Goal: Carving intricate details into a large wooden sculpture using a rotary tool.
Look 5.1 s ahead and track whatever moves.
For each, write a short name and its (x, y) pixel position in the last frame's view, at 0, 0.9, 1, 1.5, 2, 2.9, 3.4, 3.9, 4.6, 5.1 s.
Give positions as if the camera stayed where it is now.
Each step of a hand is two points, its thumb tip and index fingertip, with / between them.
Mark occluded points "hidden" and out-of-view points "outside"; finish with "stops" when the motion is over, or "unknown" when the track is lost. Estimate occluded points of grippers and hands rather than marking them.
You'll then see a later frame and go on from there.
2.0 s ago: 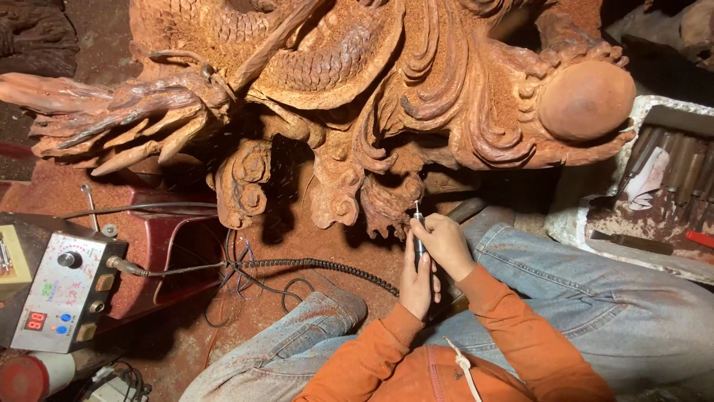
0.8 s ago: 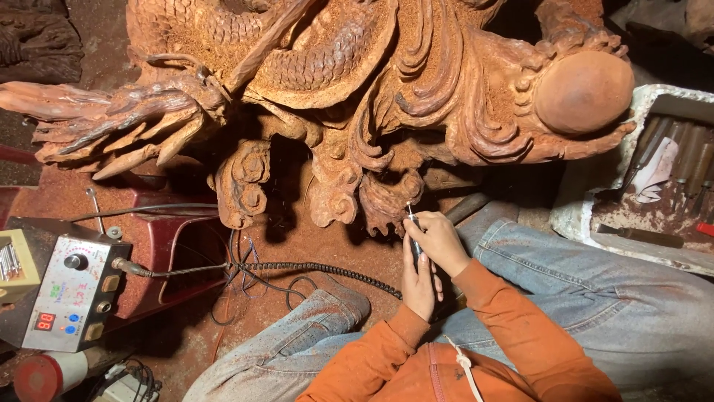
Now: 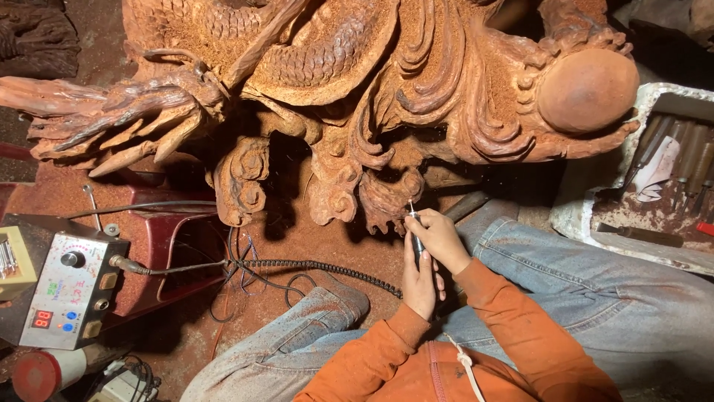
black rotary carving handpiece: (419, 247) (420, 244) (420, 243) (418, 245) (415, 248) (425, 242) (427, 248) (422, 253) (396, 262) (397, 255)
right hand: (406, 220)/(410, 234) (408, 221)/(415, 234) (409, 221)/(415, 234) (405, 223)/(411, 234) (399, 225)/(406, 235) (418, 205)/(420, 227) (404, 205)/(411, 234) (400, 212)/(406, 237) (381, 245)/(395, 267) (379, 236)/(397, 257)

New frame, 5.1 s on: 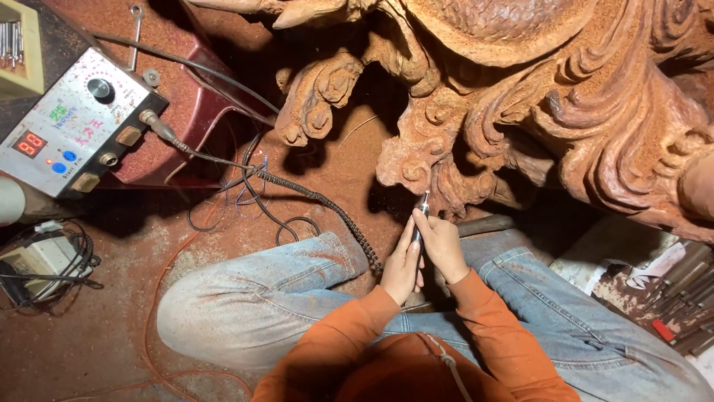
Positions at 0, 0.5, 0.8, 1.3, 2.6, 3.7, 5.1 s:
black rotary carving handpiece: (416, 239) (418, 240) (420, 240) (420, 240) (417, 250) (414, 257) (414, 256)
left hand: (413, 243)/(411, 219) (417, 247)/(413, 223) (419, 245)/(415, 221) (418, 243)/(413, 219) (414, 257)/(409, 236) (411, 263)/(407, 240) (420, 265)/(414, 237)
right hand: (412, 213)/(415, 241) (415, 215)/(419, 243) (417, 213)/(420, 241) (415, 212)/(418, 241) (413, 226)/(418, 245) (416, 233)/(415, 249) (414, 227)/(406, 243)

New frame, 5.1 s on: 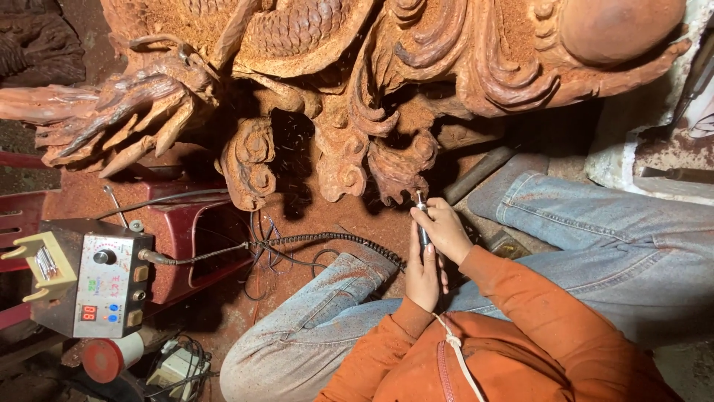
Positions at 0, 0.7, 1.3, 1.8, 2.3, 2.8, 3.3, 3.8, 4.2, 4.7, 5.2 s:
black rotary carving handpiece: (425, 238) (428, 241) (427, 242) (427, 245) (426, 246) (429, 245) (443, 244) (442, 249) (439, 255) (439, 252) (444, 245)
left hand: (427, 245)/(413, 222) (433, 247)/(417, 226) (431, 247)/(414, 225) (434, 250)/(416, 228) (431, 251)/(416, 230) (434, 252)/(417, 230) (448, 247)/(427, 228) (445, 249)/(426, 230) (440, 253)/(422, 236) (443, 253)/(425, 233) (449, 249)/(427, 230)

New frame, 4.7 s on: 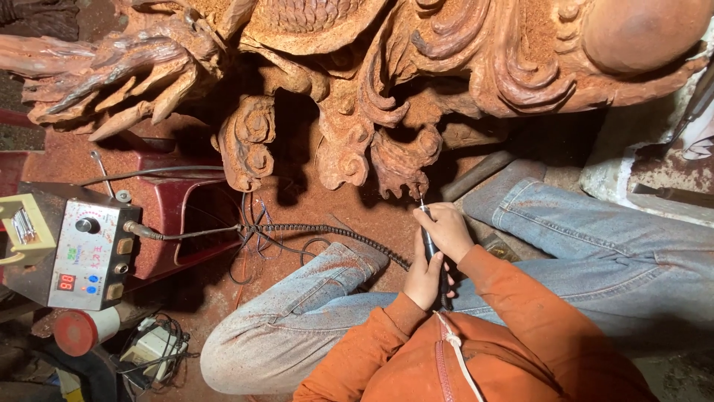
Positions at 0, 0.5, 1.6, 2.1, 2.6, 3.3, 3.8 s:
black rotary carving handpiece: (433, 250) (438, 244) (439, 242) (431, 224) (442, 220) (441, 221) (432, 221)
left hand: (436, 251)/(420, 230) (442, 247)/(422, 227) (443, 242)/(422, 223) (441, 236)/(422, 206) (450, 232)/(440, 214) (449, 231)/(443, 217) (440, 230)/(436, 221)
right hand: (416, 213)/(421, 227) (419, 210)/(424, 220) (420, 207)/(427, 219) (422, 201)/(428, 204) (424, 201)/(434, 204) (425, 196)/(435, 203) (424, 193)/(431, 203)

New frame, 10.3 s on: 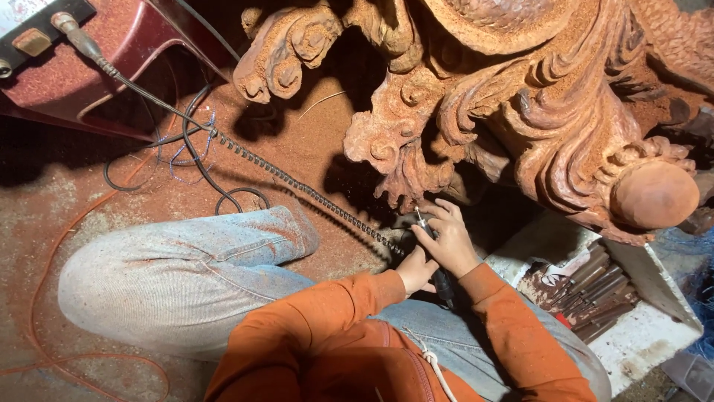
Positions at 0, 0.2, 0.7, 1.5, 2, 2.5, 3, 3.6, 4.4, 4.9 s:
black rotary carving handpiece: (433, 257) (431, 258) (425, 258) (403, 266) (406, 266) (407, 262) (396, 258) (380, 252) (374, 248) (368, 246)
left hand: (438, 262)/(430, 250) (436, 262)/(428, 252) (427, 261)/(422, 252) (404, 273)/(396, 255) (417, 272)/(406, 267) (417, 276)/(405, 268) (400, 273)/(390, 261) (376, 266)/(372, 249) (366, 262)/(366, 244) (365, 260)/(364, 241)
right hand: (412, 229)/(428, 235) (411, 230)/(427, 236) (406, 228)/(421, 235) (411, 225)/(412, 245) (405, 220)/(398, 233) (406, 219)/(396, 230) (399, 218)/(393, 232) (393, 212)/(389, 227) (392, 211)/(389, 226) (385, 210)/(380, 224)

